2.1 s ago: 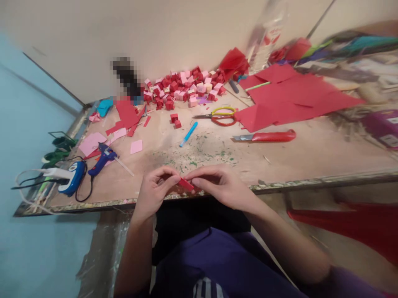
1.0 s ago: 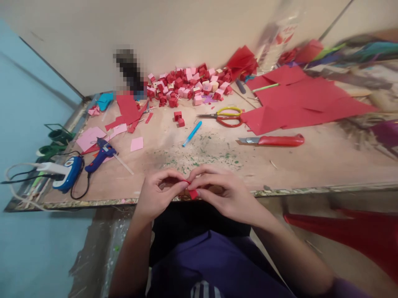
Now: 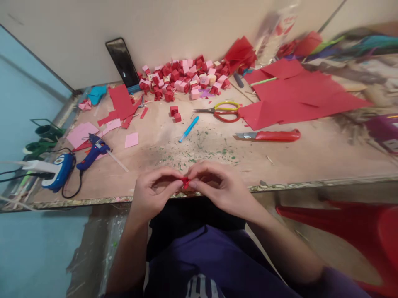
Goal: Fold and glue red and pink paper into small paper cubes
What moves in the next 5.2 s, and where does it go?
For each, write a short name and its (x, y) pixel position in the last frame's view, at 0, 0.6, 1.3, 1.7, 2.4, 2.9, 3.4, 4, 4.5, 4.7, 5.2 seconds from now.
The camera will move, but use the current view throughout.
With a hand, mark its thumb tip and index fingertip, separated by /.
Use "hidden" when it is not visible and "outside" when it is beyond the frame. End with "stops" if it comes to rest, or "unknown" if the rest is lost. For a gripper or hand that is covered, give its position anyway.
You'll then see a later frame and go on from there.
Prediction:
left hand: (183, 182)/(183, 179) (185, 181)/(182, 181) (185, 181)/(185, 183) (184, 180)/(185, 184) (184, 180)/(184, 183) (188, 184)/(186, 184) (177, 174)/(177, 175) (180, 177)/(181, 177) (179, 174)/(182, 175) (179, 174)/(180, 175) (181, 178)/(185, 179)
right hand: (188, 182)/(188, 183) (187, 183)/(182, 185) (187, 184)/(180, 187) (188, 183)/(184, 188) (186, 179)/(184, 183) (185, 183)/(180, 176) (184, 185)/(181, 176) (184, 185)/(181, 176) (184, 185)/(181, 176) (184, 183)/(185, 175) (184, 182)/(182, 181)

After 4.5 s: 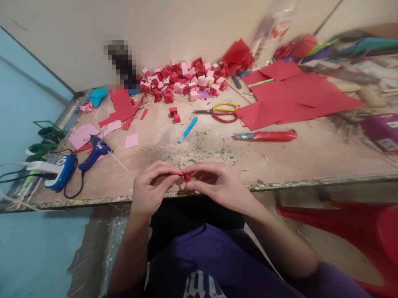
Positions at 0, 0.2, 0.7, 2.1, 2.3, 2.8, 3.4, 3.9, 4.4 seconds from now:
left hand: (178, 173)/(181, 174) (178, 173)/(179, 174) (180, 177)/(184, 178) (182, 179)/(185, 182) (181, 179)/(184, 181) (182, 180)/(186, 182) (181, 178)/(183, 181) (182, 179)/(186, 183) (182, 180)/(185, 184)
right hand: (183, 184)/(180, 175) (183, 182)/(184, 174) (183, 180)/(181, 180) (185, 180)/(183, 185) (185, 178)/(183, 183) (185, 176)/(186, 179) (185, 177)/(186, 181) (186, 179)/(184, 185) (185, 178)/(187, 181)

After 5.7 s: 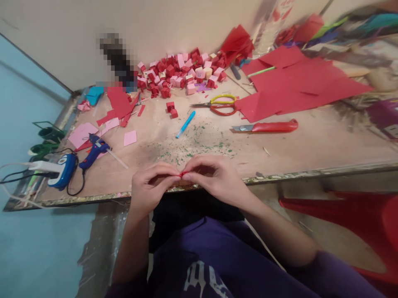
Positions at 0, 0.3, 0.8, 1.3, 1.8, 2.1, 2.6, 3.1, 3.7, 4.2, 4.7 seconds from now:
small folded red paper piece: (181, 175) (181, 174) (185, 175) (182, 170) (183, 175) (184, 172) stops
blue hot glue gun: (97, 147) (97, 147) (97, 147) (97, 147) (97, 147) (97, 147) (97, 147) (97, 147) (98, 147) (89, 142) (49, 165)
left hand: (179, 174)/(181, 175) (179, 174)/(181, 176) (183, 174)/(185, 177) (182, 173)/(182, 174) (187, 181)/(181, 180) (184, 177)/(184, 177) (183, 172)/(184, 171) (185, 173)/(184, 171) (99, 153)/(91, 143) (87, 148)/(90, 146) (76, 163)/(77, 157)
right hand: (181, 175)/(181, 176) (181, 174)/(179, 177) (186, 172)/(184, 181) (184, 168)/(185, 171) (180, 181)/(181, 178) (181, 180)/(181, 174) (180, 175)/(180, 170) (180, 170)/(184, 169) (185, 167)/(185, 169) (192, 169)/(187, 174) (190, 168)/(186, 173)

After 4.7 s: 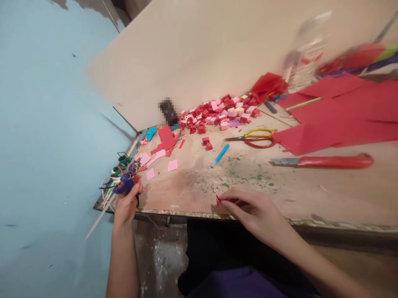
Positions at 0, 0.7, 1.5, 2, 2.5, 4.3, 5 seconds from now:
blue hot glue gun: (126, 183) (179, 199) (183, 202) (182, 204) (183, 201) (179, 201) (177, 201)
left hand: (140, 183)/(138, 180) (189, 201)/(181, 198) (195, 208)/(195, 201) (196, 210)/(193, 202) (196, 209)/(196, 203) (191, 203)/(190, 206) unknown
right hand: (222, 200)/(219, 204) (220, 198)/(221, 202) (216, 202)/(219, 202) (216, 202)/(219, 204) (216, 204)/(220, 207) (215, 203)/(217, 203) (213, 203)/(216, 202)

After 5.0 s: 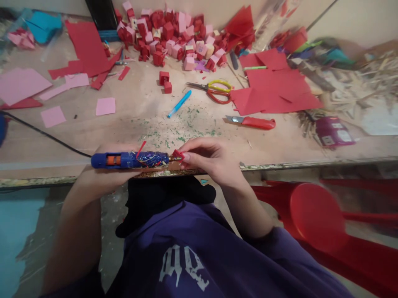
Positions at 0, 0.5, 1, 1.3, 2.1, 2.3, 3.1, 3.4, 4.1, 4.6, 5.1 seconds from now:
small folded red paper piece: (178, 156) (180, 154) (184, 153) (184, 156) (191, 154) (190, 153) (190, 156) (190, 156) (190, 147) stops
blue hot glue gun: (126, 156) (123, 155) (128, 155) (130, 156) (59, 120) stops
joined red paper cubes: (165, 82) (165, 82) (165, 82) (165, 82) (165, 82) (165, 82) (158, 94) (160, 123) (169, 139) (165, 138) (164, 141)
right hand: (179, 156)/(180, 154) (179, 153)/(181, 152) (183, 153)/(184, 152) (183, 156)/(184, 155) (195, 153)/(189, 156) (192, 154)/(188, 156) (194, 155)/(187, 157) (193, 156)/(187, 160) (193, 148)/(188, 148) stops

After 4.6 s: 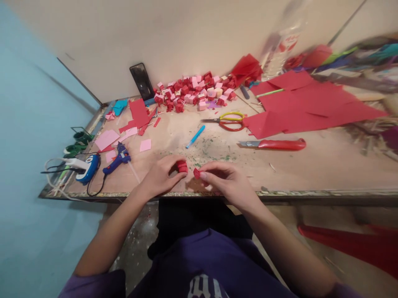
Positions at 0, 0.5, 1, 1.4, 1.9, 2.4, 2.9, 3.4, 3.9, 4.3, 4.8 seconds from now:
small folded red paper piece: (197, 173) (197, 173) (195, 174) (196, 176) (193, 178) (192, 178) stops
joined red paper cubes: (182, 166) (182, 169) (178, 171) (179, 178) (182, 179) stops
left hand: (186, 172)/(187, 162) (185, 173)/(187, 163) (183, 173)/(188, 168) (194, 186)/(188, 177) (191, 187)/(190, 175) (190, 185)/(188, 177) (189, 185)/(188, 177) (190, 185)/(188, 177) (194, 187)/(185, 176) (193, 188)/(188, 175) (189, 183)/(188, 176)
right hand: (197, 173)/(198, 173) (196, 173)/(197, 174) (196, 174)/(196, 176) (196, 176)/(196, 177) (196, 177)/(193, 181) (193, 177)/(191, 182) stops

